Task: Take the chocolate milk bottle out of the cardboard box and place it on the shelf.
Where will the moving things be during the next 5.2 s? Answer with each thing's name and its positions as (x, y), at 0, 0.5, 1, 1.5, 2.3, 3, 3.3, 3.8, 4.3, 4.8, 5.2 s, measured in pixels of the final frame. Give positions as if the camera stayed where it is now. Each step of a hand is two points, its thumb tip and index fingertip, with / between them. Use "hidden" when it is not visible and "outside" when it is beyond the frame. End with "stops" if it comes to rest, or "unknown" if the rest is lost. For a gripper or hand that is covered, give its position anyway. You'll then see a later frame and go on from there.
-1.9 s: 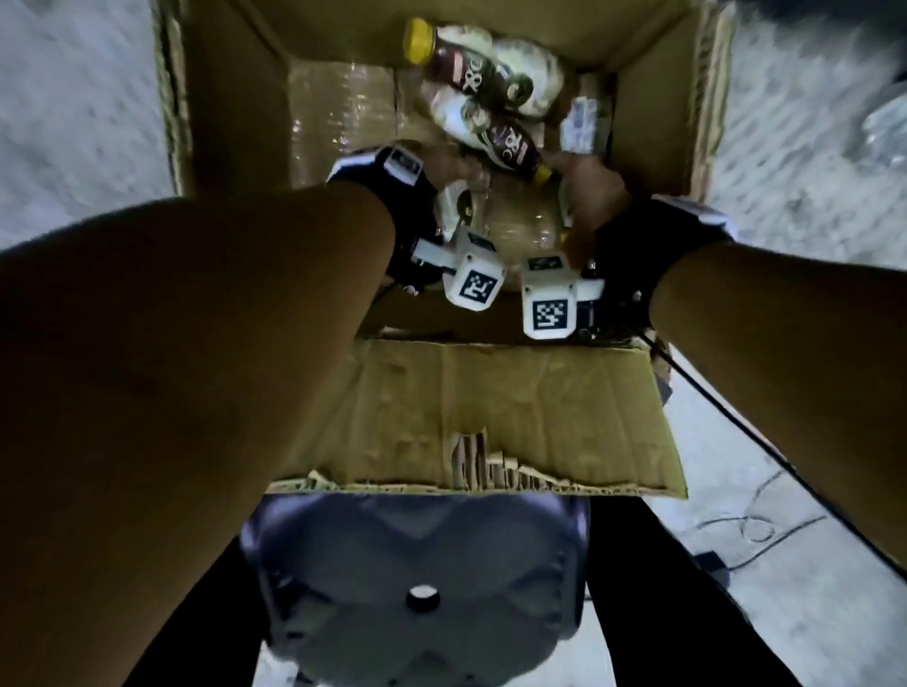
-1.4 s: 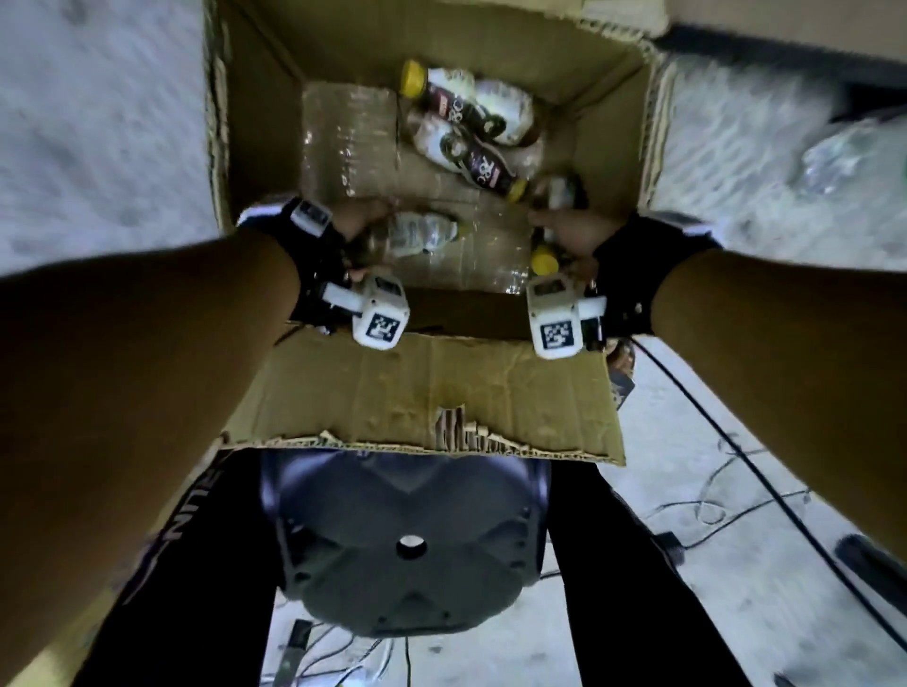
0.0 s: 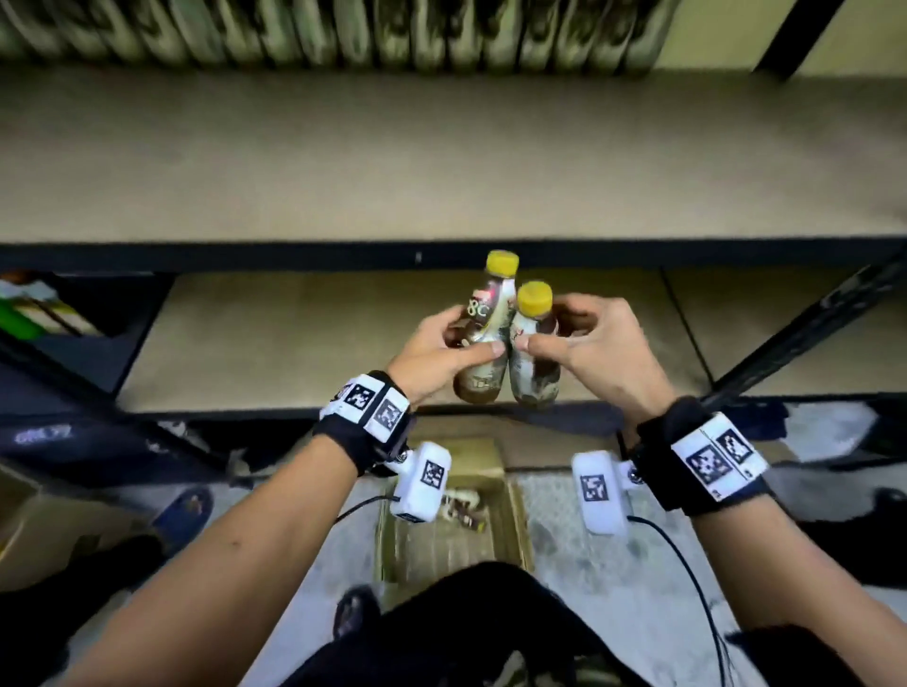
chocolate milk bottle with yellow cap: (486, 329) (496, 136) (520, 134) (696, 80) (686, 25) stops
chocolate milk bottle with yellow cap: (534, 344) (555, 143) (603, 164) (762, 94) (722, 21) stops
left hand: (495, 356)/(493, 323) (537, 156)/(515, 100) (544, 129)/(541, 87) (730, 76)/(714, 43) (707, 10)/outside (625, 67)/(612, 57) (474, 198)/(461, 198) (433, 393)/(431, 389) (438, 563)/(439, 564) (437, 554)/(438, 546) (463, 523)/(460, 514)
right hand: (517, 343)/(525, 324) (542, 112)/(555, 113) (635, 122)/(639, 129) (772, 68)/(779, 68) outside (687, 103)/(690, 103) (526, 218)/(547, 221) (475, 417)/(477, 418) (511, 566)/(505, 571) (477, 528)/(480, 515) (466, 517)/(464, 495)

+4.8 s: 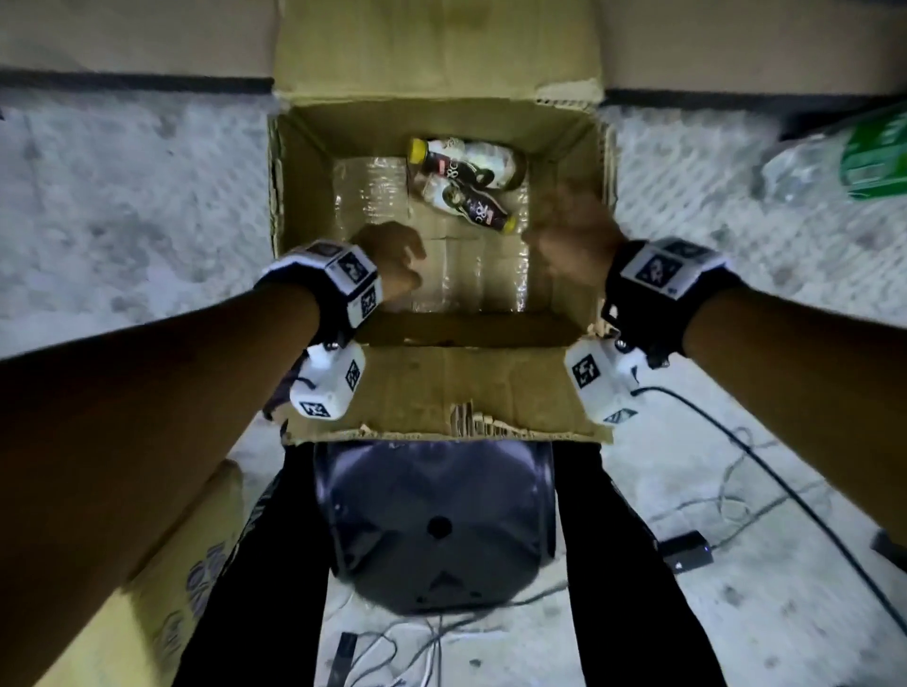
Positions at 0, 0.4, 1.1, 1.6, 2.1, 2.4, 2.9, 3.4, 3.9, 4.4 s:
chocolate milk bottle with yellow cap: (465, 201) (456, 201) (396, 257) hidden hidden hidden hidden hidden hidden hidden
chocolate milk bottle with yellow cap: (468, 162) (455, 158) (487, 262) hidden hidden hidden hidden hidden hidden hidden
left hand: (414, 285)/(419, 265) (478, 216)/(472, 194) (439, 267)/(406, 278) (597, 392)/(490, 337) unknown
right hand: (516, 238)/(525, 205) (485, 201)/(485, 151) (480, 295)/(494, 287) (556, 402)/(535, 317) unknown

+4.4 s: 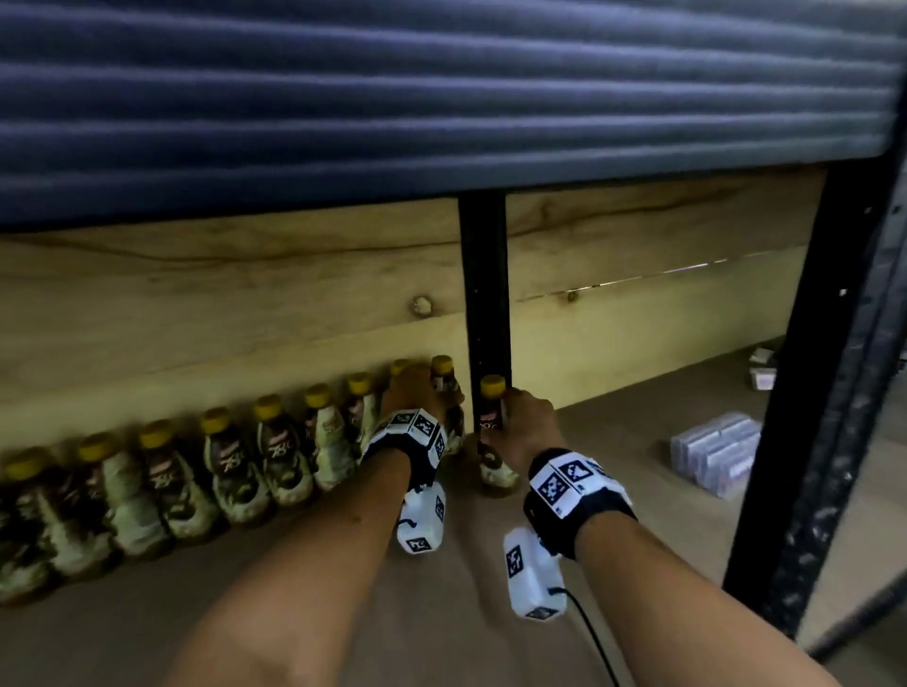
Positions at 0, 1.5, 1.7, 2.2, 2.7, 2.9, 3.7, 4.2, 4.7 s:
chocolate milk bottle with yellow cap: (448, 404) outside outside hidden hidden hidden hidden hidden hidden
chocolate milk bottle with yellow cap: (496, 435) outside outside hidden hidden hidden hidden hidden hidden

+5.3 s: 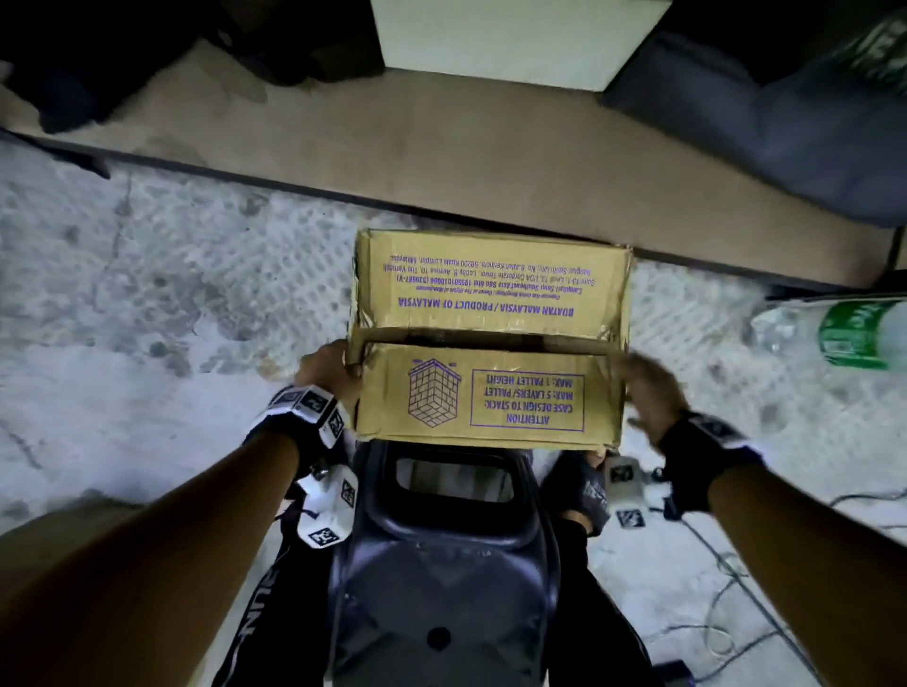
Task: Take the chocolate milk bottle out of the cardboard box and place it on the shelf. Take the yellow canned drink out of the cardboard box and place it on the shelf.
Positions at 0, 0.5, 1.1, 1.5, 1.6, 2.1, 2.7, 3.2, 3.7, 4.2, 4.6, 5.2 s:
cardboard box with torn flap: (490, 340) (247, 371) (62, 347) (43, 346) (57, 349) (34, 314) stops
cardboard box of yellow cans: (64, 545) (64, 545) (64, 545) (64, 545) (64, 545) (64, 545) outside outside outside outside outside outside
left hand: (360, 359)/(356, 356) (114, 480)/(122, 471) (38, 491)/(52, 490) (32, 500)/(38, 480) (54, 495)/(67, 479) outside outside outside outside/(100, 677) outside outside outside
right hand: (603, 354)/(610, 360) (396, 345)/(399, 320) (82, 236)/(111, 228) (59, 248)/(68, 233) (71, 268)/(85, 239) (49, 465)/(49, 425) outside (75, 686)/(50, 665) outside outside/(108, 685) outside outside

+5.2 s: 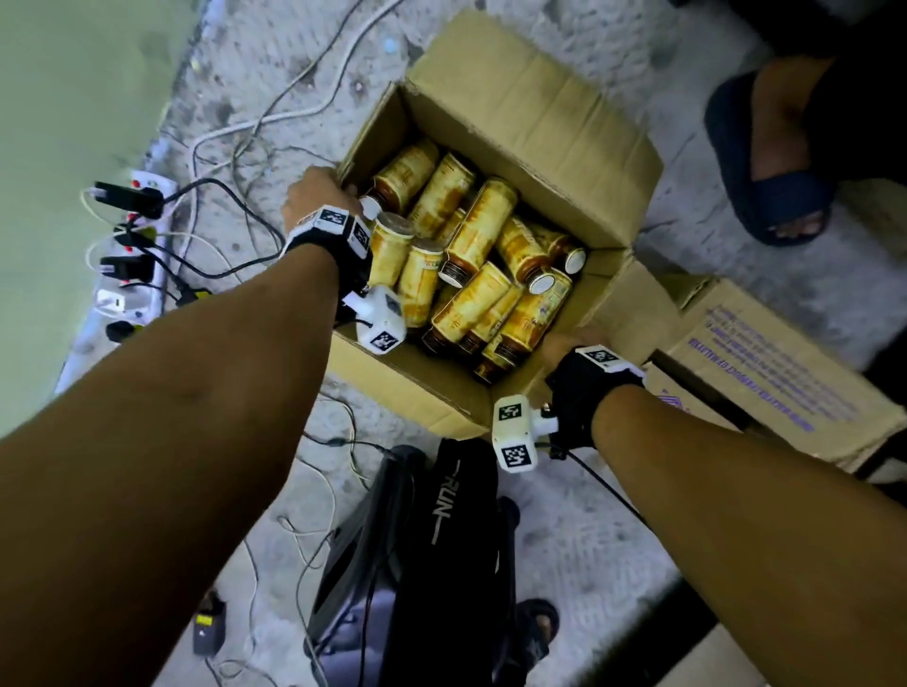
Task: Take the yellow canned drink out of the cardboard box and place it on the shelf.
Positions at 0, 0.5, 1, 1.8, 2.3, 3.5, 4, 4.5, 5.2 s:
cardboard box of yellow cans: (479, 255) (451, 279) outside outside outside outside stops
yellow canned drink: (388, 255) (388, 255) (388, 255) (388, 255) (388, 255) (388, 255) (388, 255) (596, 609) outside
yellow canned drink: (478, 231) (478, 231) (478, 231) (478, 231) (478, 231) (478, 231) (478, 231) (625, 684) outside
left hand: (350, 187)/(337, 189) (263, 194)/(255, 205) (544, 516)/(500, 527) (662, 682)/(652, 662) (661, 654)/(658, 649) outside/(682, 681) unknown
right hand: (551, 354)/(574, 351) (592, 377)/(598, 385) outside outside outside outside (613, 684)/(602, 671) outside/(609, 680) outside

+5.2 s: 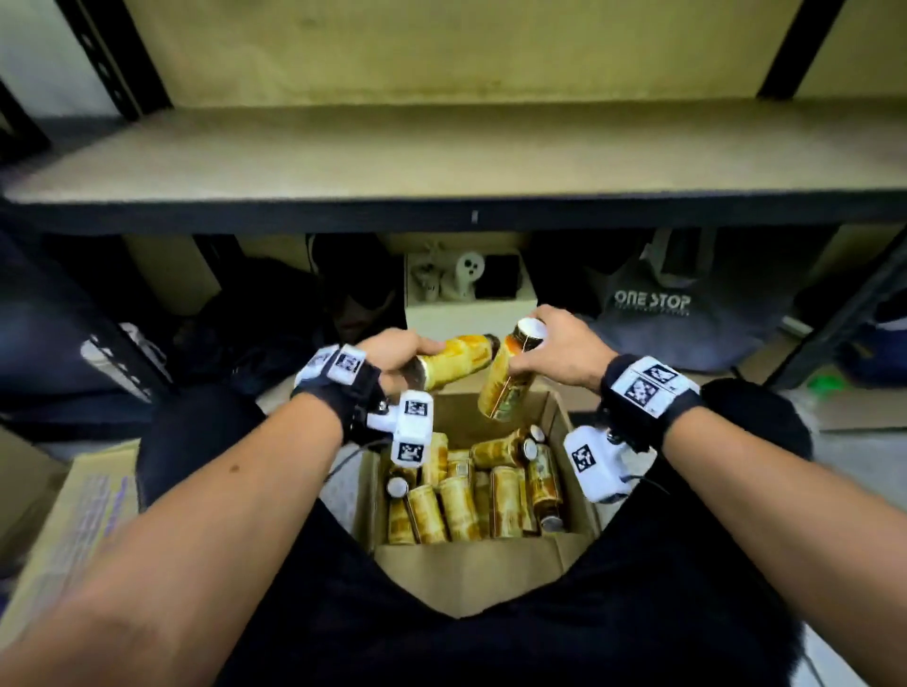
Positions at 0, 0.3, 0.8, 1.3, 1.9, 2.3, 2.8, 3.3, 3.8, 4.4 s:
yellow canned drink: (453, 361) (487, 259) (415, 99) (384, 115) (199, 87) (156, 76) (148, 72) (148, 72) hidden hidden
yellow canned drink: (512, 370) (541, 252) (474, 110) (432, 115) (236, 91) (188, 79) (181, 72) (181, 72) hidden hidden
left hand: (448, 347)/(442, 361) (488, 289)/(496, 256) (449, 124)/(415, 84) (414, 99)/(388, 84) (210, 68)/(189, 64) (155, 51)/(132, 54) (160, 65)/(146, 67) (347, 170)/(337, 174) (438, 415)/(435, 424) (401, 468)/(389, 516)
right hand: (501, 368)/(518, 333) (527, 231)/(550, 191) (455, 92)/(491, 47) (410, 107)/(422, 84) (217, 83)/(234, 58) (174, 69)/(188, 42) (206, 73)/(224, 50) (367, 177)/(377, 167) (490, 399)/(498, 401) (495, 462)/(525, 447)

